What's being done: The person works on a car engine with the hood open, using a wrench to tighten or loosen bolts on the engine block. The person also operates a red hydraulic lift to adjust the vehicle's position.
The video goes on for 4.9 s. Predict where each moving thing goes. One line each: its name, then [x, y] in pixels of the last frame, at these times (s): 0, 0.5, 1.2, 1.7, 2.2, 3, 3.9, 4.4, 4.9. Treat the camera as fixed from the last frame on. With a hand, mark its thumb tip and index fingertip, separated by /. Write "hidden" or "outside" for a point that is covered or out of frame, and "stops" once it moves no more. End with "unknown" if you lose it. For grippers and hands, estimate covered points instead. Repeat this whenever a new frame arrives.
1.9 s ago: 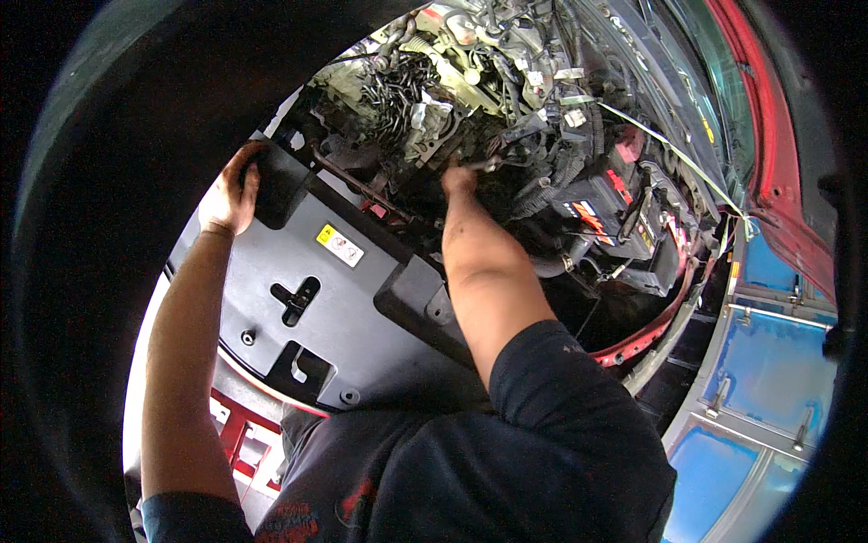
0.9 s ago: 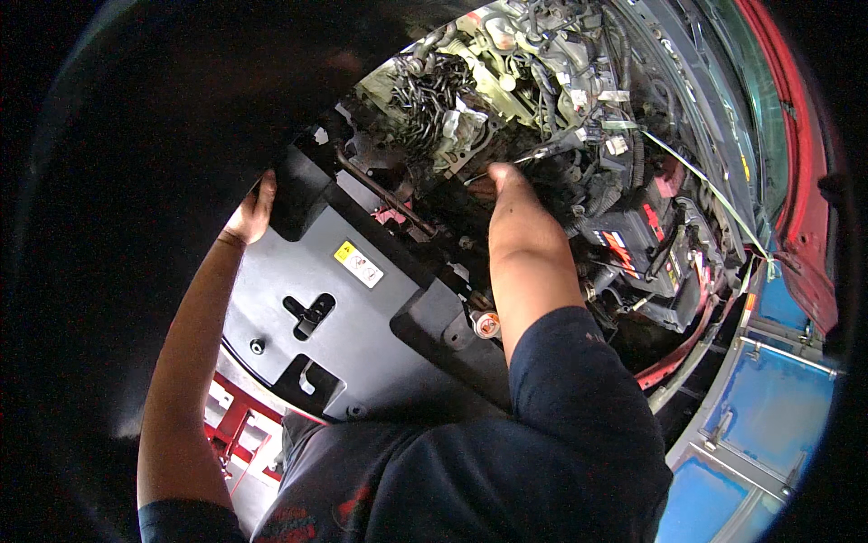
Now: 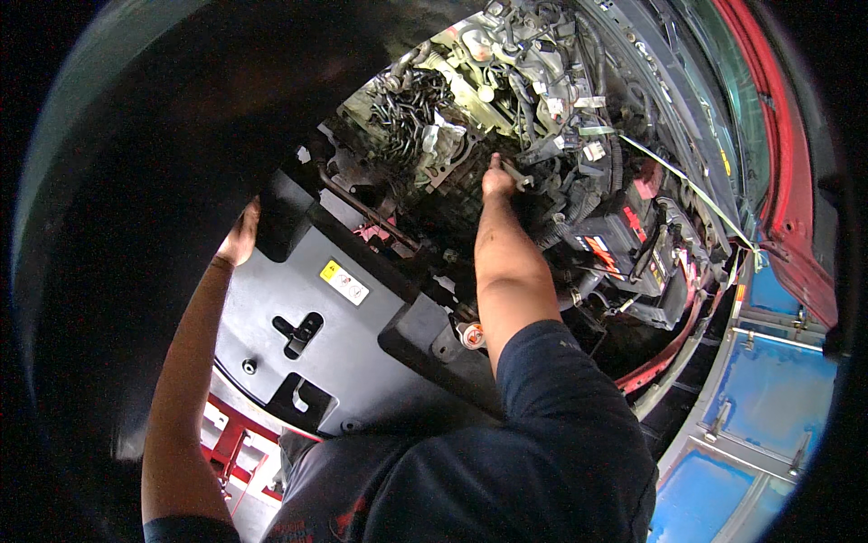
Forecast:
silver combination wrench: [511, 170] [505, 176] [489, 178] [521, 144] [507, 177] [485, 172] [528, 140] [514, 165] [502, 177]
right hand: [493, 157]/[497, 168] [496, 155]/[499, 154] [481, 158]/[487, 156] [499, 139]/[495, 144] [493, 153]/[494, 162] [485, 156]/[495, 151] [499, 141]/[499, 147] [500, 149]/[497, 158] [495, 155]/[501, 150]

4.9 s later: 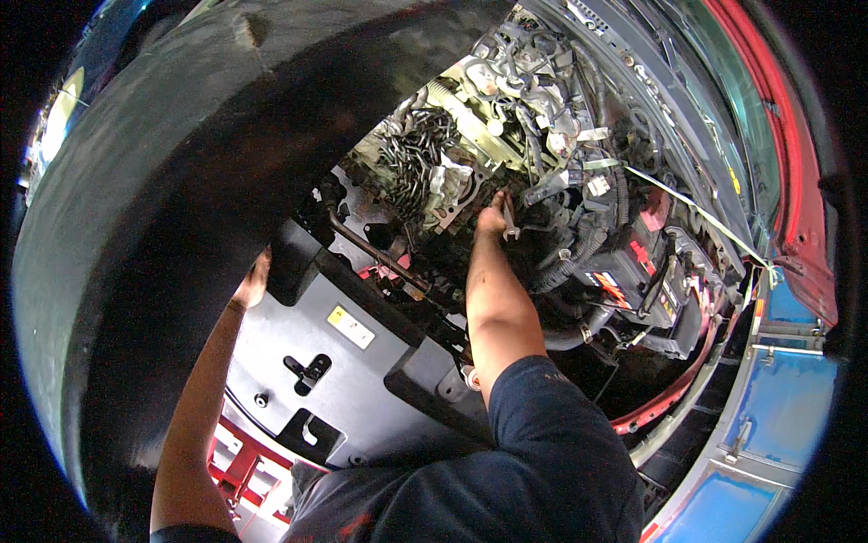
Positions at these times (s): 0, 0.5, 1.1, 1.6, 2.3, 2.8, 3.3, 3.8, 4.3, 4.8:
silver combination wrench: [509, 214] [489, 222] [506, 212] [513, 210] [531, 176] [510, 206] [518, 195] [533, 176] [493, 228] [482, 254]
right hand: [501, 193]/[507, 188] [486, 201]/[500, 192] [495, 192]/[506, 188] [501, 184]/[500, 196] [509, 175]/[509, 180] [498, 188]/[503, 194] [500, 183]/[499, 190] [510, 178]/[508, 180] [467, 230]/[471, 236] [448, 265]/[460, 255]

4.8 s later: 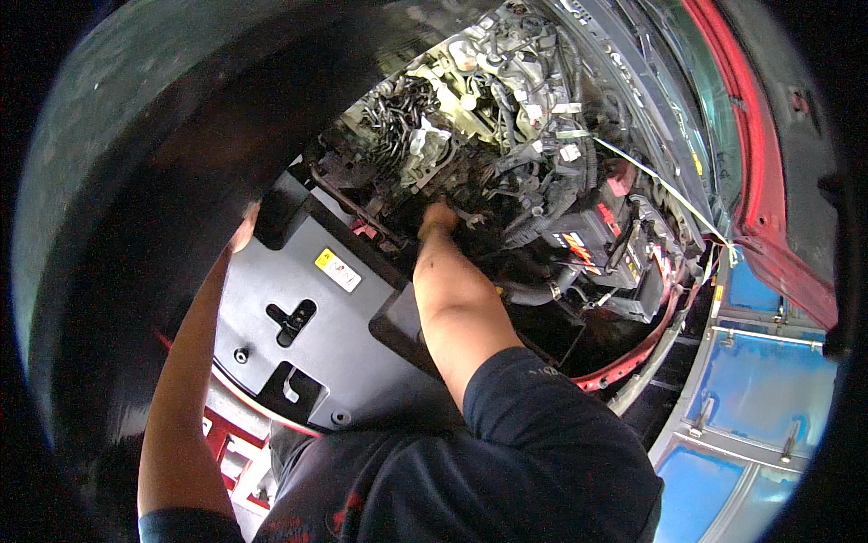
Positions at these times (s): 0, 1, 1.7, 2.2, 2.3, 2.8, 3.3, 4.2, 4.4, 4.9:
silver combination wrench: [457, 212] [473, 174] [471, 173] [461, 197] [461, 204] [454, 196] [482, 173] [451, 202] [453, 205] [463, 194]
left hand: [249, 191]/[254, 172] [253, 191]/[256, 169] [251, 187]/[252, 166] [259, 181]/[263, 156] [259, 178]/[263, 155] [264, 170]/[270, 148] [259, 175]/[256, 151] [249, 187]/[251, 164] [249, 184]/[249, 161] [255, 181]/[256, 158]
right hand: [424, 221]/[435, 213] [447, 185]/[446, 188] [440, 180]/[443, 185] [430, 199]/[432, 205] [432, 199]/[431, 206] [445, 188]/[438, 194] [452, 180]/[450, 181] [432, 198]/[437, 193] [428, 194]/[432, 193] [437, 185]/[442, 191]

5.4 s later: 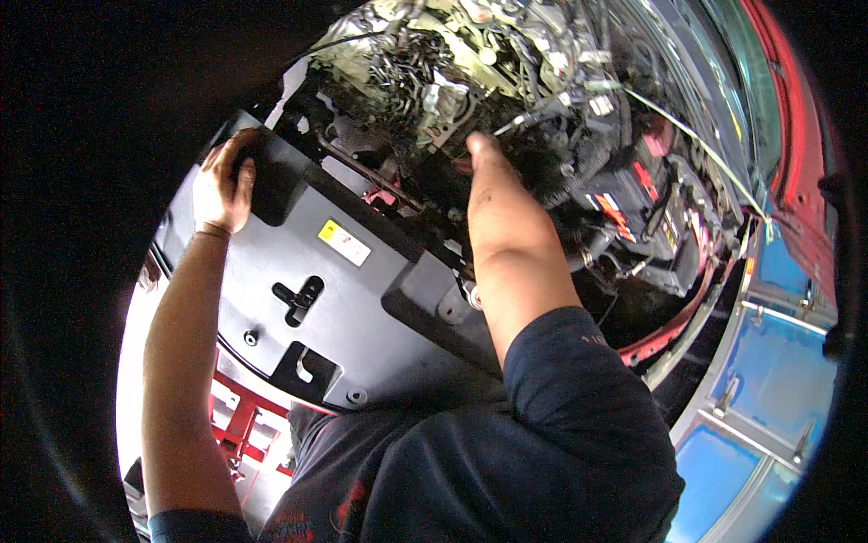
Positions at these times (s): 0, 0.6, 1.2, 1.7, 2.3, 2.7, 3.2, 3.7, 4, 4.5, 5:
silver combination wrench: [495, 133] [588, 266] [467, 383] [454, 443] [483, 497] hidden hidden hidden hidden hidden hidden
red hydraulic engine hoist with black boom: [102, 170] [102, 170] [102, 170] [102, 170] [102, 170] [102, 170] outside outside outside stops
left hand: [247, 160]/[246, 135] [246, 167]/[248, 140] [230, 191]/[232, 165] [233, 461]/[234, 449] [324, 541]/[330, 537] [268, 512]/[261, 512] [221, 494]/[222, 490] [227, 490]/[230, 488] [228, 492]/[231, 490] [230, 494]/[232, 494] [234, 495]/[234, 497]
right hand: [467, 137]/[467, 143] [569, 308]/[565, 304] [482, 404]/[494, 394] [472, 465]/[484, 452] [489, 506]/[503, 489] outside unknown

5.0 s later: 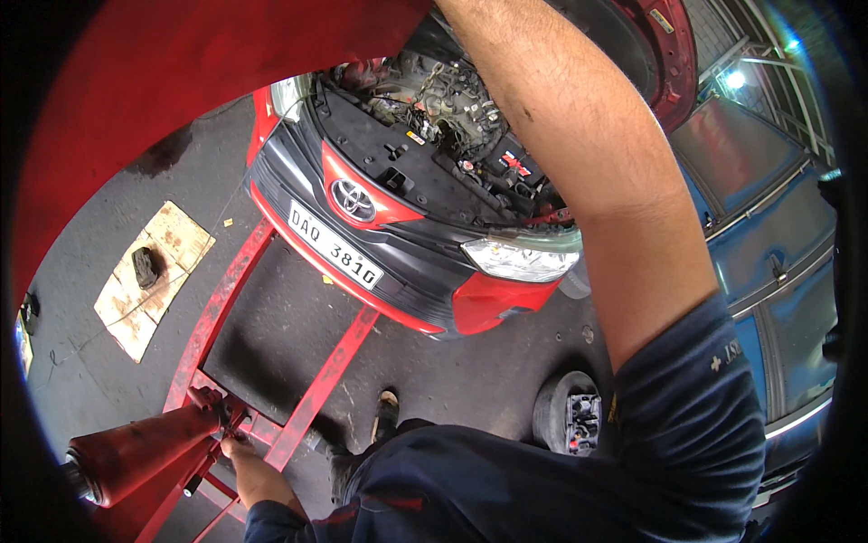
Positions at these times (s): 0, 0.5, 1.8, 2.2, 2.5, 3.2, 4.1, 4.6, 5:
silver combination wrench: hidden hidden [481, 96] [481, 167] [473, 169] [453, 158] [455, 163] [457, 169] [456, 172]
red hydraulic engine hoist with black boom: [145, 449] [144, 449] [147, 87] [433, 44] stops
left hand: [227, 433]/[228, 431] [213, 442]/[219, 446] [275, 413]/[275, 429] [330, 273]/[332, 292] [439, 151]/[426, 165] [422, 75]/[415, 74] [413, 83]/[407, 82] stops
right hand: outside outside [539, 112]/[526, 128] [513, 165]/[513, 167] [509, 165]/[508, 160] [492, 138]/[488, 136] [481, 130]/[478, 129] [479, 135]/[477, 134] [481, 140]/[480, 139]

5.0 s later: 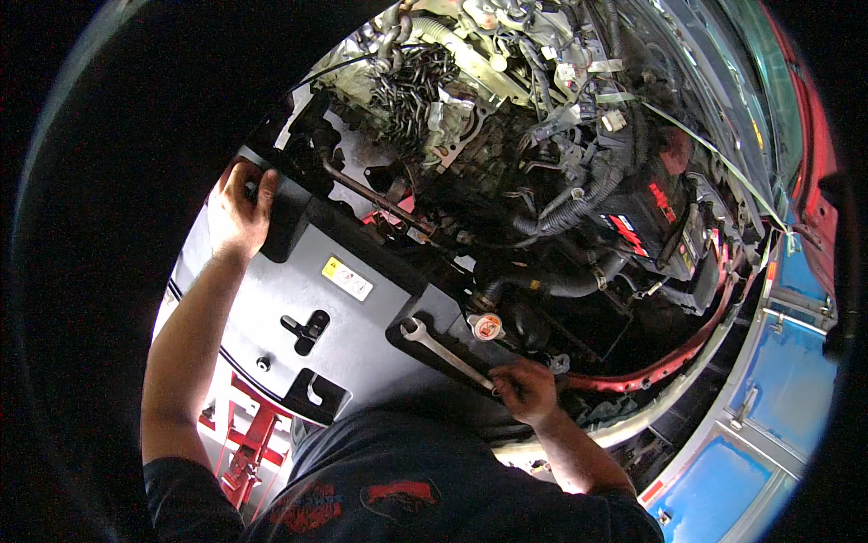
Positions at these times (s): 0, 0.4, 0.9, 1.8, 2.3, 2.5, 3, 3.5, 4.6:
red hydraulic engine hoist with black boom: [108, 217] [108, 217] [108, 217] [108, 217] [108, 217] [230, 524] [229, 509] [222, 527] [110, 383]
left hand: [275, 171]/[256, 169] [419, 50]/[392, 31] [369, 130]/[340, 107] [277, 519]/[280, 517] [264, 515]/[268, 512] [261, 531]/[264, 528] [266, 507]/[270, 504] [242, 513]/[239, 507] [231, 503]/[233, 503]
right hand: [495, 382]/[495, 375] [519, 400]/[521, 394] [530, 430]/[535, 427] [439, 531]/[457, 531] outside outside outside outside/[265, 538] [312, 540]/[317, 528]

